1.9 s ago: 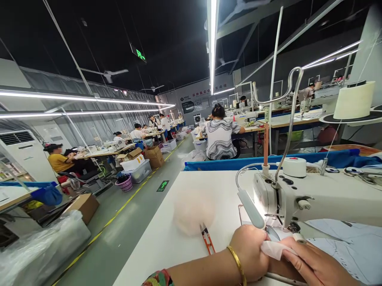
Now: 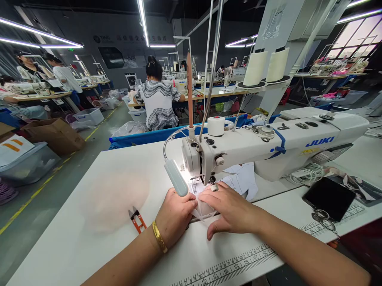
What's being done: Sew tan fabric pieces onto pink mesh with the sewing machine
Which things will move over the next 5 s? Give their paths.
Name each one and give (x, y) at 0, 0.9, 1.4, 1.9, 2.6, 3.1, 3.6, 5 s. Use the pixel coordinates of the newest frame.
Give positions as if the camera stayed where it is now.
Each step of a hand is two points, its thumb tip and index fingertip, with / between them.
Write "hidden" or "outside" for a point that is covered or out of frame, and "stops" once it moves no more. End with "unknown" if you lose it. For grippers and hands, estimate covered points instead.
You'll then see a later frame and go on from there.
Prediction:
sheer pink mesh piece: (202, 207) (201, 206) (199, 205) (200, 202) (196, 196) (196, 200) (201, 215) (200, 208)
left hand: (189, 204)/(198, 208) (195, 213)/(201, 221) (188, 205)/(196, 211) (188, 205)/(197, 210) (190, 195)/(194, 199) (192, 206)/(186, 206) (194, 208)/(195, 215) (195, 212)/(197, 210)
right hand: (201, 232)/(203, 208) (205, 216)/(215, 218) (204, 210)/(205, 211) (204, 207)/(209, 210) (204, 200)/(200, 192) (205, 203)/(199, 202) (209, 207)/(206, 211) (204, 207)/(204, 208)

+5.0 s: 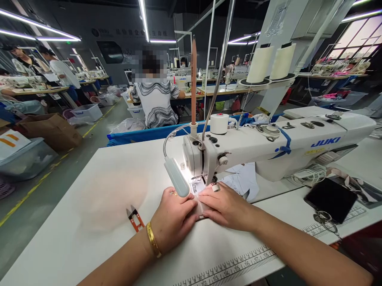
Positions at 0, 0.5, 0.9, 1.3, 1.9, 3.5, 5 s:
sheer pink mesh piece: (200, 208) (201, 206) (198, 202) (195, 196) (195, 194) (197, 191) (195, 211)
left hand: (195, 212)/(197, 210) (198, 204)/(193, 209) (198, 207)/(197, 201) (193, 200)/(196, 200) (190, 194)/(193, 198) (190, 196)/(194, 195) (180, 202)/(180, 209)
right hand: (205, 207)/(204, 208) (202, 208)/(201, 202) (204, 196)/(201, 200) (203, 193)/(198, 197) (204, 195)/(197, 196) (210, 193)/(200, 192) (206, 225)/(206, 217)

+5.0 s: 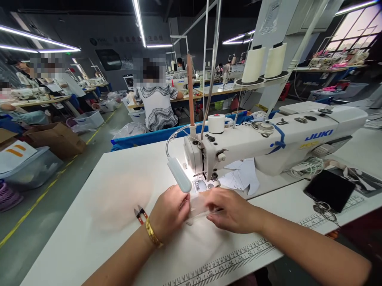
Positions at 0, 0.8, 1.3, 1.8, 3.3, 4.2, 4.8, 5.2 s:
sheer pink mesh piece: (198, 207) (205, 206) (204, 206) (210, 214) (206, 205) (201, 199) (203, 191) (203, 201)
left hand: (184, 199)/(184, 206) (194, 200)/(203, 194) (194, 198)/(202, 199) (204, 213)/(208, 216) (200, 205)/(203, 198) (190, 205)/(203, 195) (196, 193)/(198, 198) (195, 200)/(202, 206)
right hand: (209, 218)/(208, 211) (208, 199)/(209, 205) (206, 201)/(208, 204) (217, 214)/(217, 215) (209, 195)/(205, 198) (208, 211)/(209, 208) (209, 185)/(212, 196) (207, 222)/(213, 212)

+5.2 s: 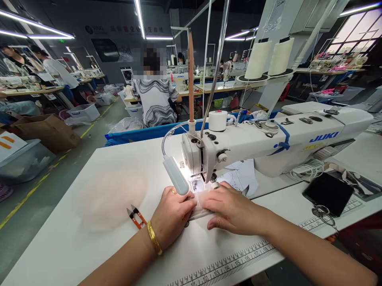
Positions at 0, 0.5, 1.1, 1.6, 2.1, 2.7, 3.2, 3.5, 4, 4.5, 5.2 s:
sheer pink mesh piece: (200, 202) (200, 200) (199, 202) (196, 198) (196, 200) (199, 203) (198, 201) (197, 200) (195, 191) (187, 200) outside
left hand: (192, 201)/(198, 207) (190, 200)/(197, 208) (190, 199)/(198, 205) (190, 193)/(195, 196) (188, 199)/(183, 202) (192, 208)/(193, 216) (191, 206)/(198, 210) (192, 208)/(197, 212) (189, 195)/(194, 199) (182, 195)/(176, 200) outside/(61, 279)
right hand: (203, 225)/(210, 214) (204, 221)/(213, 213) (202, 211)/(211, 209) (201, 203)/(204, 200) (204, 201)/(201, 199) (210, 204)/(210, 210) (211, 202)/(203, 204) (209, 200)/(201, 202) (206, 194)/(197, 191) (203, 207)/(192, 209) outside/(117, 259)

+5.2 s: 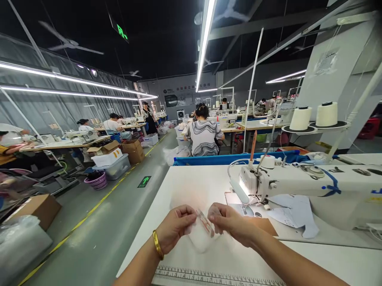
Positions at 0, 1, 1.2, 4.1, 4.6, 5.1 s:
orange thread snips: (206, 224) (215, 228) (243, 242) hidden hidden hidden
stack of pink mesh pieces: (190, 195) (195, 205) (207, 216) (228, 229) (230, 235) (230, 235)
left hand: (198, 212)/(194, 215) (192, 188)/(187, 188) (202, 195)/(196, 194) (237, 270)/(236, 278) (235, 275)/(236, 281) (241, 275)/(239, 279)
right hand: (209, 214)/(214, 218) (222, 231)/(219, 232) (251, 243)/(248, 246) unknown

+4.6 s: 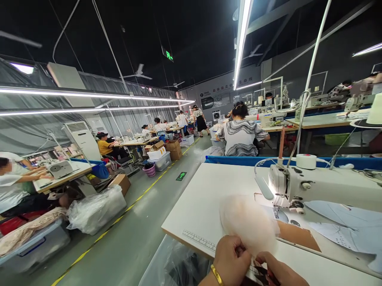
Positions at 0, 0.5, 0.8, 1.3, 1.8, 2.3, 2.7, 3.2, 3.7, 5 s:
orange thread snips: hidden hidden (287, 274) (282, 256) (254, 249) (284, 264) (263, 242) (271, 236) (272, 247) hidden
stack of pink mesh pieces: (248, 225) (248, 225) (248, 222) (249, 217) (248, 216) (249, 218) (248, 214) stops
left hand: (247, 255)/(247, 260) (252, 257)/(250, 260) (251, 255)/(250, 262) (253, 254)/(249, 264) (245, 246)/(249, 262) (248, 249)/(245, 252) (245, 239)/(247, 238) (246, 240)/(247, 249) (250, 240)/(249, 248) (250, 241)/(250, 251)

